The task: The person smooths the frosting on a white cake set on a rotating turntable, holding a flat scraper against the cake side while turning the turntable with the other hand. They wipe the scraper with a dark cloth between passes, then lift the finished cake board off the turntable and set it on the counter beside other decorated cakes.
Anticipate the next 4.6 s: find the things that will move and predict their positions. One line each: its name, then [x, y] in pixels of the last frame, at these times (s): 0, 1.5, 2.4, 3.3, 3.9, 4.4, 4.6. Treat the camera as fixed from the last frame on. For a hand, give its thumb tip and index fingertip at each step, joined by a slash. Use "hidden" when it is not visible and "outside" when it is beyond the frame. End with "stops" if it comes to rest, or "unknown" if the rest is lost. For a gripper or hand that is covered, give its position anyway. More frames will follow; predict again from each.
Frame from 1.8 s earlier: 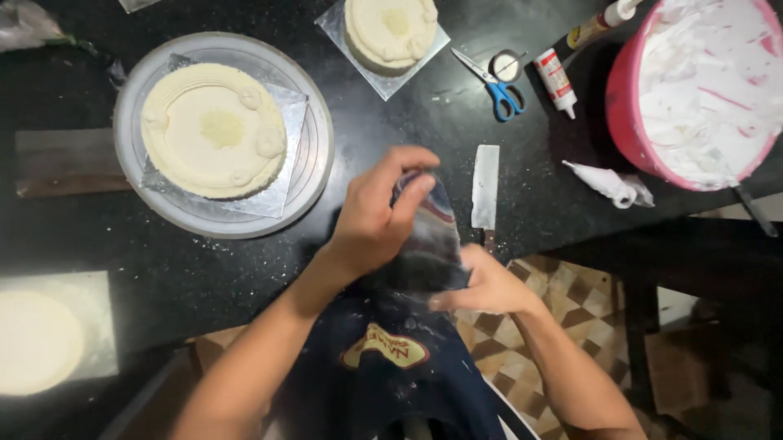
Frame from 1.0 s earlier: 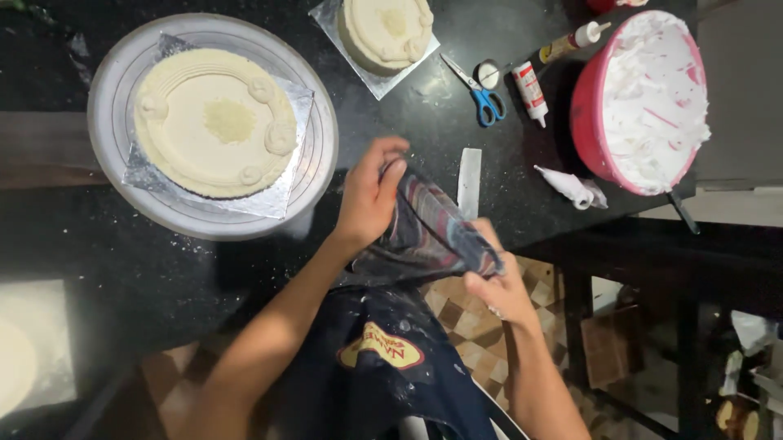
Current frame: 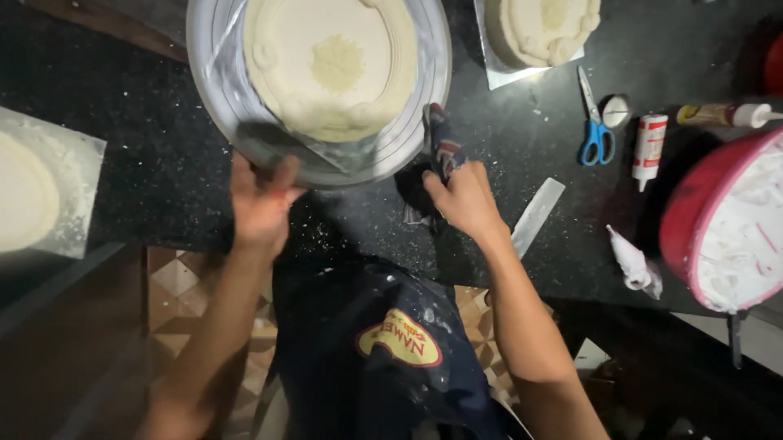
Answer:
dark plaid cloth: [434, 165] [405, 172] [434, 145] [370, 165] [405, 196] [418, 157] [413, 153]
large white cake with rosettes on foil board: [330, 64] [324, 81] [318, 54] [337, 54] [333, 32] [306, 38] [313, 40]
round grey turntable: [318, 71] [330, 87] [323, 62] [340, 58] [335, 41] [320, 50] [333, 50]
left hand: [291, 163]/[262, 129] [320, 160]/[301, 136] [282, 125]/[268, 106] [308, 140]/[298, 117] [294, 137]/[299, 123] [253, 110]/[266, 98] [272, 117]/[278, 104]
right hand: [428, 175]/[435, 148] [380, 200]/[372, 169] [412, 153]/[410, 115] [349, 193]/[337, 162] [403, 204]/[404, 188] [417, 153]/[416, 161] [400, 169]/[395, 171]

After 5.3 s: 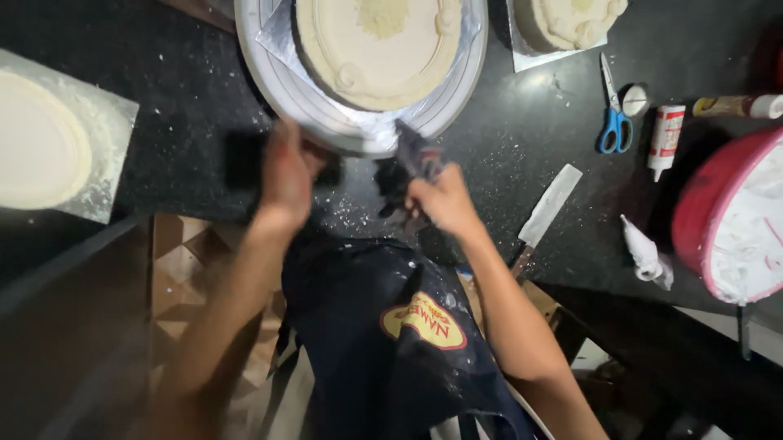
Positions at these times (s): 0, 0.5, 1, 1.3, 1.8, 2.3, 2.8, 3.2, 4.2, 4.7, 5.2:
dark plaid cloth: [410, 171] [412, 154] [415, 159] [384, 184] [416, 213] [500, 181] stops
large white cake with rosettes on foil board: [378, 32] [377, 40] [360, 34] [357, 18] [351, 20] [375, 6] outside outside outside hidden hidden
plain white cake on foil board: [31, 141] [31, 141] [31, 141] [31, 141] [31, 141] [31, 141] [31, 141] [31, 141] [31, 141] [31, 141] outside
left hand: [289, 117]/[312, 120] [275, 90]/[301, 80] [289, 110]/[296, 99] [284, 128]/[300, 115] [222, 95]/[241, 73] [240, 70]/[239, 29] [279, 116]/[279, 69] [439, 14]/outside outside [592, 54]/[598, 25] [211, 87]/[198, 84]
right hand: [410, 190]/[406, 189] [405, 175]/[405, 177] [409, 171]/[404, 164] [374, 210]/[371, 196] [436, 254]/[450, 240] [551, 23]/[457, 49] [532, 96]/[472, 84] [527, 210]/[512, 198] unknown

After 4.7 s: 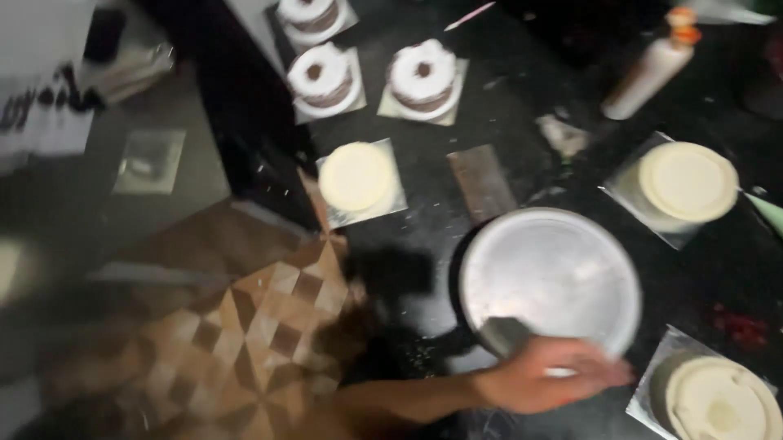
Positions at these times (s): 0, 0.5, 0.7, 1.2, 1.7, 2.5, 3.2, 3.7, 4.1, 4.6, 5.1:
plain white cake on foil board: [357, 178] [402, 188] [400, 197] [431, 264] [627, 397] [661, 385] [660, 390] [659, 393] [652, 393] stops
round grey turntable: [549, 291] [549, 291] [549, 291] [549, 291] [549, 291] [613, 363] [615, 371] stops
left hand: [592, 382]/[609, 367] [386, 234]/[383, 228] [391, 237]/[391, 230] [396, 304]/[411, 286] [521, 386]/[539, 368] [543, 402]/[530, 362] [547, 403]/[536, 394] [550, 410]/[533, 400] [549, 403]/[535, 393] stops

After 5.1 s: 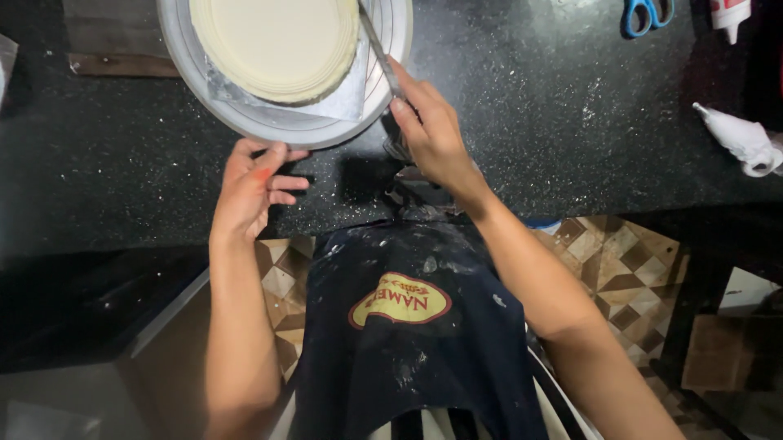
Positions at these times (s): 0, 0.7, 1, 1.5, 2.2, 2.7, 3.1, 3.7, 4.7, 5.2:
wide knife with wooden handle: [380, 54] [384, 50] [391, 48] [387, 49] [384, 46] [406, 38] [404, 37] [403, 34] [409, 30] [413, 26]
left hand: [279, 144]/[271, 144] [267, 138]/[268, 140] [272, 139]/[273, 143] [269, 137]/[270, 141] [273, 137]/[275, 139] [251, 130]/[231, 118] [265, 139]/[265, 135] [274, 144]/[286, 148] [271, 138]/[271, 134] [277, 139]/[281, 140]
right hand: [400, 100]/[397, 57] [399, 98]/[396, 56] [402, 98]/[400, 55] [398, 96]/[396, 54] [398, 93]/[395, 50] [421, 100]/[418, 52] [420, 96]/[415, 48] [418, 95]/[412, 48] [422, 89]/[416, 40] [426, 82]/[421, 33]

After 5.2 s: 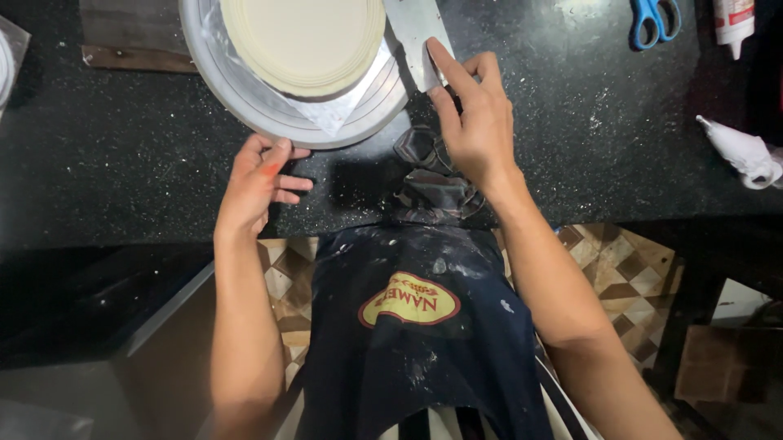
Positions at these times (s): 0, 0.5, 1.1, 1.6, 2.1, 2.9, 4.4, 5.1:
dark plaid cloth: [436, 181] [436, 181] [436, 181] [439, 220] [453, 256] [363, 156] [304, 152] [344, 164]
plain white cake on foil board: [302, 27] [303, 32] [289, 39] [289, 39] [289, 39] [263, 42] [284, 54] [273, 38]
round grey turntable: [298, 39] [299, 44] [287, 52] [287, 52] [287, 52] [251, 53] [274, 69] [259, 56]
wide knife with wooden handle: [421, 37] [425, 39] [534, 156] [514, 153] stops
left hand: [284, 138]/[286, 140] [278, 135]/[270, 131] [404, 176]/[384, 153] [436, 192]/[427, 186] [486, 163]/[476, 163] [262, 154]/[247, 131] [279, 138]/[272, 119] [290, 123]/[250, 102]
right hand: [438, 88]/[436, 41] [445, 92]/[445, 44] [531, 204]/[539, 179] [459, 224]/[460, 216] [471, 287]/[470, 250] [373, 166]/[384, 121] [333, 176]/[334, 153] [371, 169]/[360, 115]

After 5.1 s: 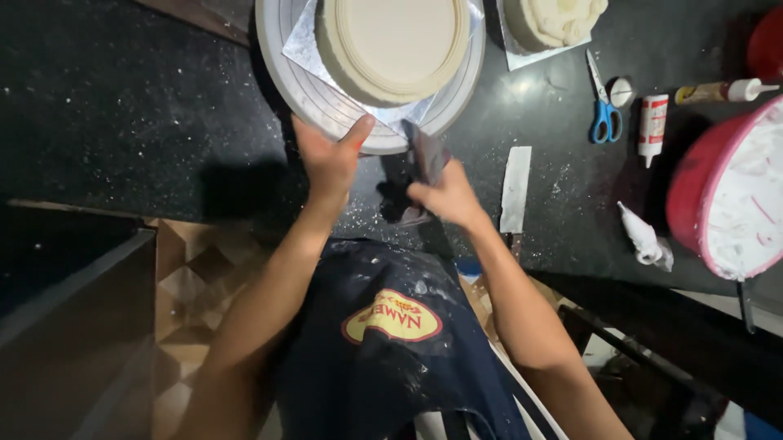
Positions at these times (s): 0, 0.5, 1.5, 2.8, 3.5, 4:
dark plaid cloth: [416, 171] [425, 172] [453, 137] [443, 143] [424, 151] [422, 147]
plain white cake on foil board: [393, 32] [407, 41] [413, 33] [390, 34] [383, 18] [382, 31]
round grey turntable: [369, 44] [383, 53] [388, 45] [371, 50] [365, 34] [365, 44]
left hand: [369, 117]/[327, 84] [373, 116]/[324, 76] [312, 89]/[315, 83] [324, 106]/[323, 91] [302, 102]/[316, 95] [300, 85]/[303, 67]
right hand: [418, 181]/[421, 127] [426, 186]/[427, 142] [440, 149]/[451, 108] [435, 154]/[441, 98] [418, 159]/[427, 101] [410, 166]/[411, 107]

